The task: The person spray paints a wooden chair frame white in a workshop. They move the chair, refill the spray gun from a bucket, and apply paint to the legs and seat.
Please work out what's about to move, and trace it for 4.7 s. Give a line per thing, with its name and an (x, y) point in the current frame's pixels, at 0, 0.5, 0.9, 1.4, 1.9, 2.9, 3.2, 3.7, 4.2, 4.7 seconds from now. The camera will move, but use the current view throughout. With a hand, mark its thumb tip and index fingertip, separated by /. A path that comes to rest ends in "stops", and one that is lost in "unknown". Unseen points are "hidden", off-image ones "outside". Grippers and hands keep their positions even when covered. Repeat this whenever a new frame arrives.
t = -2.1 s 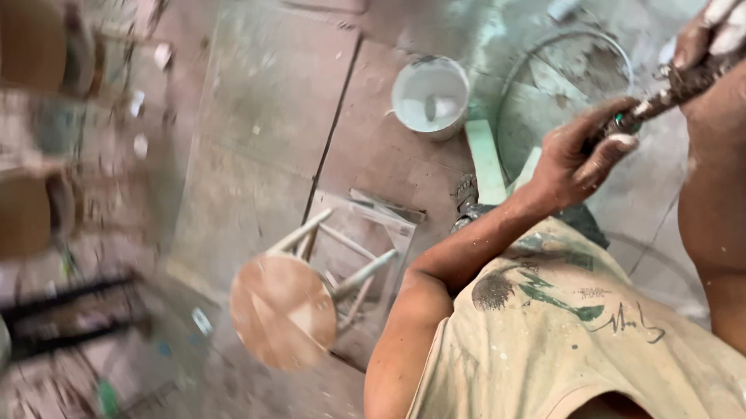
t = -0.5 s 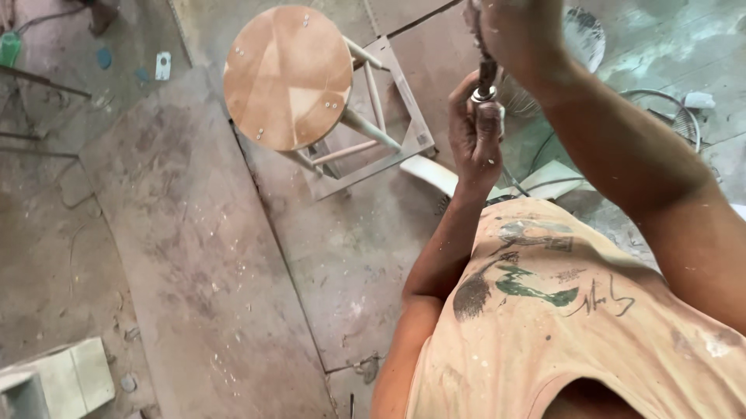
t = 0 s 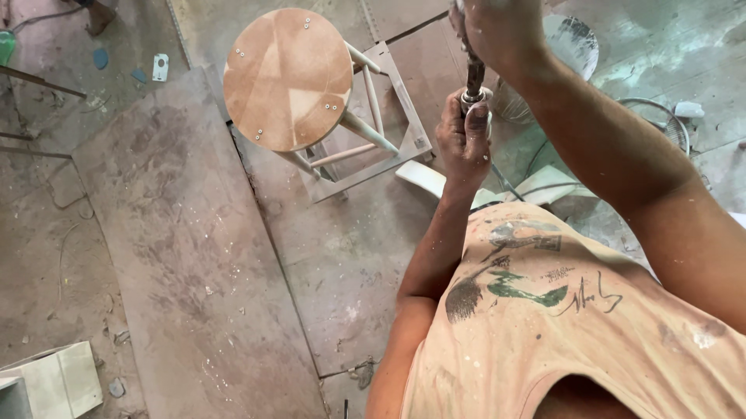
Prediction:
spray gun with white cup: (473, 47) (466, 42) (458, 30) (473, 33) (501, 63) (499, 88) (498, 88) (491, 93) (490, 154) (504, 169)
white round cup lid: hidden hidden hidden hidden hidden (512, 35) (508, 43) (493, 61) (476, 133) (503, 150)
dark air hose: (504, 183) (514, 183) (492, 191) (499, 202) (524, 212) (568, 93) (572, 94) (588, 95) (605, 190) (620, 281)
left hand: (479, 107)/(483, 98) (476, 107)/(494, 97) (475, 97)/(491, 96) (498, 147)/(498, 145) (523, 171)/(519, 168) (456, 173)/(448, 171) (432, 141)/(426, 134) (291, 131)/(250, 91) (494, 168)/(513, 95) (525, 184)/(568, 119)
right hand: outside/(460, 19) outside/(442, 3) outside/(447, 3) (453, 58)/(454, 61) (485, 88)/(493, 87) (483, 135)/(494, 134) (484, 141)/(494, 132) (481, 145)/(490, 128) (501, 192)/(512, 162) (512, 198)/(525, 170)

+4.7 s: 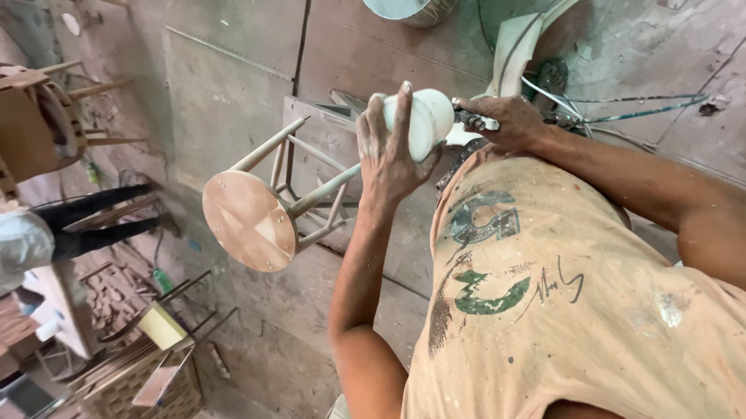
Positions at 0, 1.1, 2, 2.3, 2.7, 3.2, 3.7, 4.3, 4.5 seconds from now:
spray gun with white cup: (437, 116) outside outside outside outside outside outside outside outside
white round cup lid: (408, 126) outside outside outside outside outside (416, 56) outside outside
dark air hose: (635, 113) outside outside outside outside outside (590, 45) outside outside
left hand: (441, 146)/(405, 88) (632, 18)/outside outside outside outside outside (432, 29)/(406, 22) outside outside
right hand: (468, 131)/(454, 100) (560, 59)/outside (576, 8)/outside (558, 17)/outside (546, 47)/outside (568, 12)/(572, 1) outside outside outside

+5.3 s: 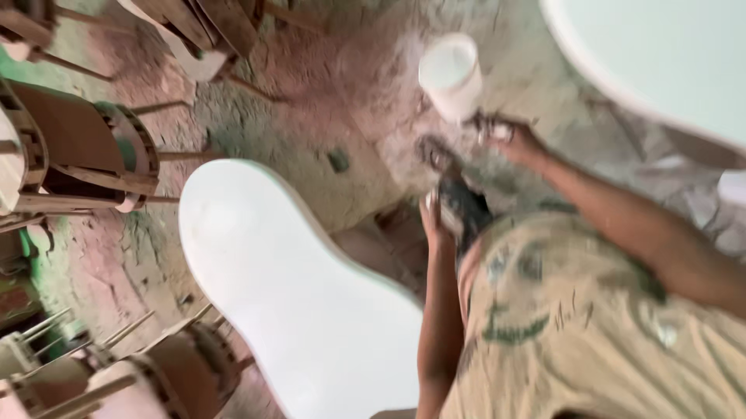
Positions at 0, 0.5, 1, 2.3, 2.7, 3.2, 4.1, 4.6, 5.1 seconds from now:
spray gun with white cup: (457, 91) outside outside outside outside outside outside outside outside
white round cup lid: (443, 213) (323, 78) outside outside outside outside outside outside outside
left hand: (434, 197)/(428, 191) (327, 65)/(331, 68) outside outside outside outside outside outside outside
right hand: (469, 135)/(469, 112) outside outside outside outside outside outside outside outside

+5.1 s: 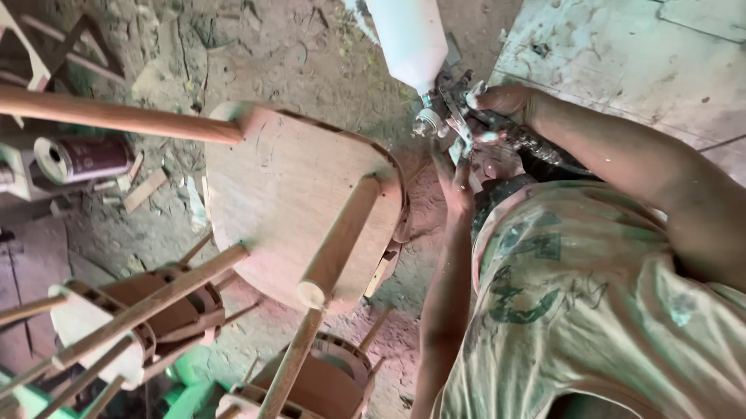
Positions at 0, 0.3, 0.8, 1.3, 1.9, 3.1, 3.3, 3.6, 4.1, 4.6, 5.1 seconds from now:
spray gun with white cup: (424, 76) (458, 84) (588, 133) outside outside outside outside outside outside outside outside
white round cup lid: (458, 151) (478, 162) (510, 151) outside outside outside outside outside outside outside outside
dark air hose: (583, 170) (658, 202) outside outside hidden outside outside outside outside outside outside
left hand: (462, 158)/(434, 135) (479, 143)/(467, 128) (558, 125)/(543, 116) outside outside outside outside outside outside outside outside
right hand: (464, 103)/(456, 129) (500, 135)/(489, 142) (615, 178)/(625, 151) outside outside outside outside outside outside outside outside

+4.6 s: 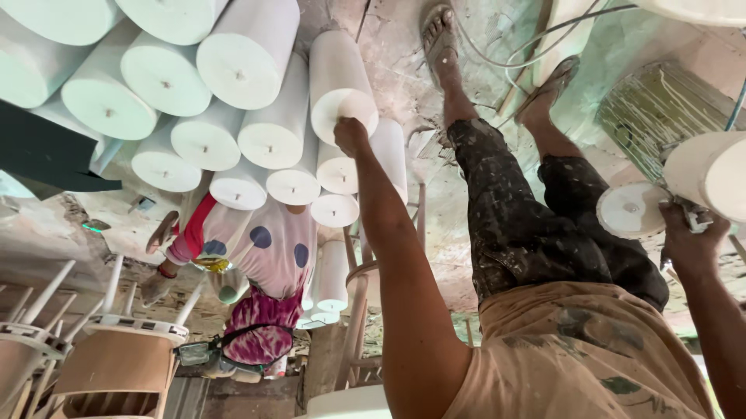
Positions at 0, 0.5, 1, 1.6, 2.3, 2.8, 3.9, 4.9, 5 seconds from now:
spray gun with white cup: (705, 184) (629, 151) (727, 125) outside outside (745, 199) (527, 152) (527, 133) (533, 136)
white round cup lid: (633, 209) (577, 185) (658, 159) outside outside outside (562, 117) (563, 101) (569, 106)
white cylindrical table leg: (342, 87) (406, 78) outside hidden hidden hidden hidden hidden hidden
white plastic mug: hidden hidden (679, 133) (679, 133) (679, 133) (679, 133) (625, 104) (610, 114) (613, 118)
dark air hose: (583, 17) (636, 8) (665, 200) (689, 224) hidden hidden (577, 107) (571, 98) (585, 98)
left hand: (343, 114)/(348, 115) (404, 86)/(396, 102) outside unknown
right hand: (662, 206)/(703, 203) (597, 187)/(616, 173) (672, 159)/(704, 146) outside outside outside (543, 132)/(545, 134) (545, 115)/(536, 124) (551, 118)/(543, 129)

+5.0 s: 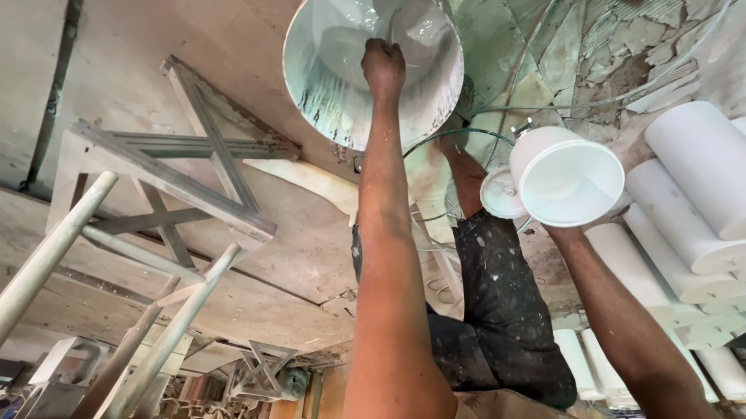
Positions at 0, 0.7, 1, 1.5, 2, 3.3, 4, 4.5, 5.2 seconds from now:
spray gun with white cup: (557, 175) (463, 150) (448, 139) (433, 132) (428, 127) (475, 150) (497, 160) (303, 259) outside
white round cup lid: (504, 193) (464, 189) (457, 178) (442, 175) (438, 173) hidden (464, 215) (344, 321) outside
white plastic mug: (420, 29) (365, 110) (345, 152) (332, 168) (332, 174) (365, 77) (341, 159) hidden hidden
dark air hose: (466, 130) (537, 181) (536, 173) (527, 166) (527, 163) hidden hidden (467, 317) outside
left hand: (398, 32)/(386, 35) (344, 141)/(331, 136) (328, 200)/(309, 192) (343, 226)/(323, 220) (352, 238)/(331, 238) (359, 87)/(345, 85) (354, 199)/(376, 195) (273, 341)/(323, 322) outside
right hand: (527, 188)/(539, 164) (479, 167)/(481, 144) (462, 161)/(474, 124) (444, 157)/(455, 116) (439, 157)/(451, 113) (480, 155)/(483, 133) (476, 187)/(479, 173) (345, 287)/(335, 278) (258, 410)/(228, 416)

